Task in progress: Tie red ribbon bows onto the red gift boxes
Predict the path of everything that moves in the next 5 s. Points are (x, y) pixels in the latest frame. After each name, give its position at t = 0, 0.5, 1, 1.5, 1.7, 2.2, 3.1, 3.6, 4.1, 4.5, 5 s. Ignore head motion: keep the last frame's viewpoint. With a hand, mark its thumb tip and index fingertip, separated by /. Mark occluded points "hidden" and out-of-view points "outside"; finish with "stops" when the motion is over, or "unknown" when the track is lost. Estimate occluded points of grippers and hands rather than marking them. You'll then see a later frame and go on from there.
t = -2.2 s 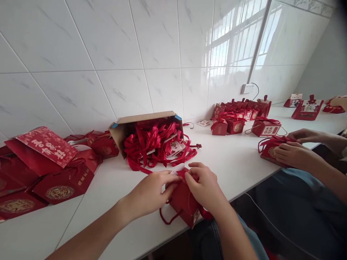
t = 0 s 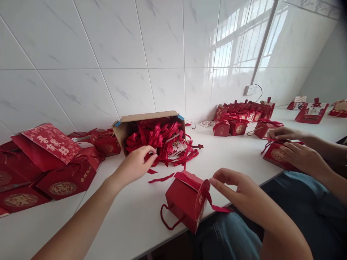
red gift box with cord handle: (187, 199) (184, 198) (185, 196) (186, 195) (186, 195) (187, 197) (187, 199) (179, 199) (174, 197) (168, 195) (171, 194)
red satin ribbon: (190, 181) (185, 177) (186, 176) (187, 175) (188, 174) (190, 174) (189, 175) (184, 176) (181, 174) (175, 174) (182, 120)
left hand: (155, 157)/(156, 158) (173, 173)/(168, 182) (150, 204)/(159, 206) (167, 180)/(171, 159) (170, 164)/(171, 148) (169, 160)/(167, 154) (156, 125)/(151, 133) (160, 123)/(152, 142) (165, 118)/(161, 138) (168, 120)/(161, 141) (178, 126)/(177, 144)
right hand: (209, 178)/(211, 187) (199, 179)/(204, 183) (210, 205)/(211, 214) (224, 184)/(226, 157) (226, 166)/(224, 146) (225, 162)/(226, 158) (244, 152)/(234, 151) (240, 136)/(235, 133) (212, 124)/(209, 126) (201, 124)/(198, 127) (189, 126)/(184, 126)

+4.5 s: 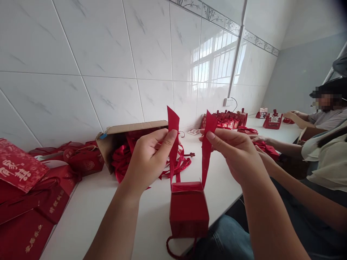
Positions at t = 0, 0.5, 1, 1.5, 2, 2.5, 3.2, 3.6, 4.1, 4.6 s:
red satin ribbon: (188, 186) (188, 131) (189, 143) (186, 158) (196, 152) (187, 188) (191, 196) stops
left hand: (176, 133)/(167, 153) (186, 138)/(183, 156) (193, 150)/(193, 159) (187, 150)/(184, 165) (190, 160)/(187, 161) unknown
right hand: (207, 135)/(203, 137) (195, 137)/(189, 137) (192, 146)/(187, 149) (202, 153)/(187, 159) (210, 149)/(203, 146) (251, 190)/(244, 190) (203, 205)/(201, 182) (202, 203)/(196, 194) (200, 193)/(209, 206) (206, 193)/(221, 206)

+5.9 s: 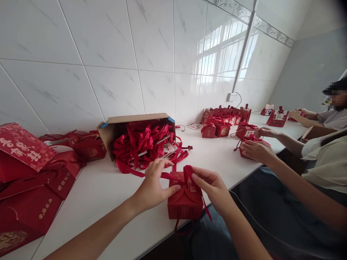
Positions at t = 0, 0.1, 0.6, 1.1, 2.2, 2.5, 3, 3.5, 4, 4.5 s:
red gift box with cord handle: (185, 197) (185, 197) (184, 197) (184, 198) (182, 198) (181, 198) (181, 198) (183, 197) (184, 202) (188, 206)
left hand: (180, 185)/(174, 169) (182, 180)/(178, 165) (180, 166)/(178, 167) (176, 172)/(164, 183) (181, 175)/(178, 176) (180, 174)/(178, 174) (176, 174)/(178, 172) (182, 181)/(182, 179) (181, 179)/(182, 181) (181, 181)/(183, 183)
right hand: (193, 176)/(187, 169) (190, 176)/(184, 168) (188, 175)/(186, 180) (187, 176)/(182, 180) (185, 174)/(188, 172) (186, 176)/(183, 174) (183, 178)/(180, 181) (185, 175)/(182, 178) (193, 180)/(189, 171) (191, 172)/(187, 167)

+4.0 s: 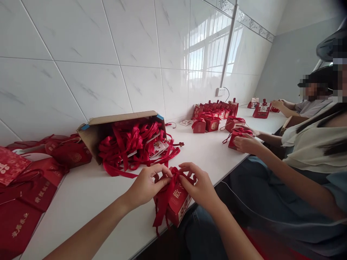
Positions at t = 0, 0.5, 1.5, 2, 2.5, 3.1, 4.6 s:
red satin ribbon: (173, 176) (174, 178) (170, 179) (164, 184) (165, 184) (169, 182) (170, 180)
left hand: (170, 177)/(171, 178) (169, 179)/(172, 181) (164, 180)/(167, 181) (164, 177)/(170, 179) (166, 175)/(168, 177) (166, 182)/(166, 190) (162, 178)/(168, 179)
right hand: (182, 177)/(178, 168) (178, 170)/(176, 165) (179, 185)/(171, 172) (181, 186)/(161, 184) (182, 188)/(162, 192) (179, 180)/(178, 179) (179, 177)/(182, 183)

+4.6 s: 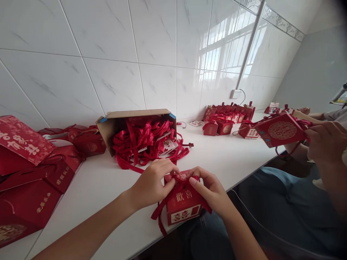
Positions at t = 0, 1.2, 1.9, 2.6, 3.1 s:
red gift box with cord handle: (183, 199) (184, 202) (184, 202) (182, 205) (219, 132)
red satin ribbon: (181, 180) (183, 181) (186, 181) (187, 187) (220, 124)
left hand: (173, 177)/(178, 179) (189, 187)/(182, 188) (190, 185)/(180, 190) (182, 177)/(180, 178) (163, 164)/(164, 160)
right hand: (191, 178)/(193, 185) (192, 171)/(198, 184) (194, 169)/(199, 181) (202, 236)/(193, 166) (211, 171)/(221, 160)

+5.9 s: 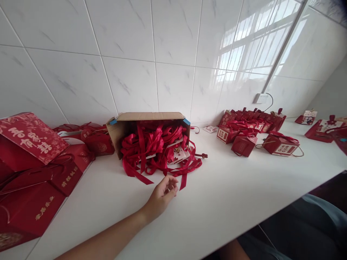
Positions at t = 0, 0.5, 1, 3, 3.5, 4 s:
left hand: (178, 186)/(177, 185) (180, 189)/(179, 184) (178, 191)/(179, 183) stops

